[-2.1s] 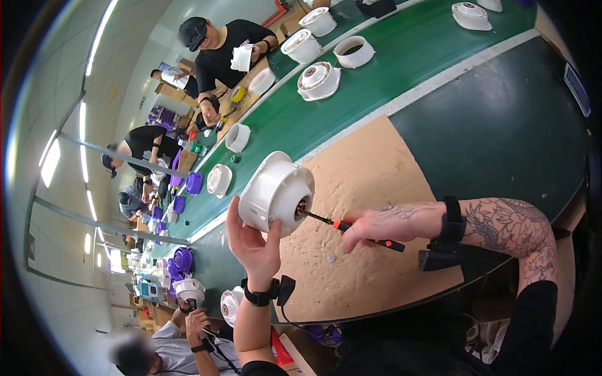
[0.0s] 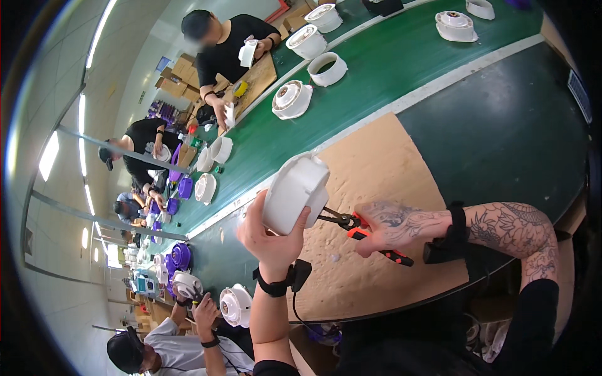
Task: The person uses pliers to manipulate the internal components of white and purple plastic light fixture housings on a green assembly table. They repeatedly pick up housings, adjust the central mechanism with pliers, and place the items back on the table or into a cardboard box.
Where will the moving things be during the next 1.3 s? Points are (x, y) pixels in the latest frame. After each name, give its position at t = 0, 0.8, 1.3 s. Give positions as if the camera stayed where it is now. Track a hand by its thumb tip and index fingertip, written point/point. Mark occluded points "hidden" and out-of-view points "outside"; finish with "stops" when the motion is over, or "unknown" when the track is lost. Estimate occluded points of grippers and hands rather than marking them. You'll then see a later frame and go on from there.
white plastic light fixture housing: (296, 194) (316, 195) (255, 223)
red and black pliers: (358, 228) (380, 234) (396, 232)
left hand: (305, 206)/(266, 189) (321, 221)/(279, 211) (235, 222)/(236, 221)
right hand: (360, 250)/(372, 243) (387, 250)/(383, 255) (417, 246)/(397, 252)

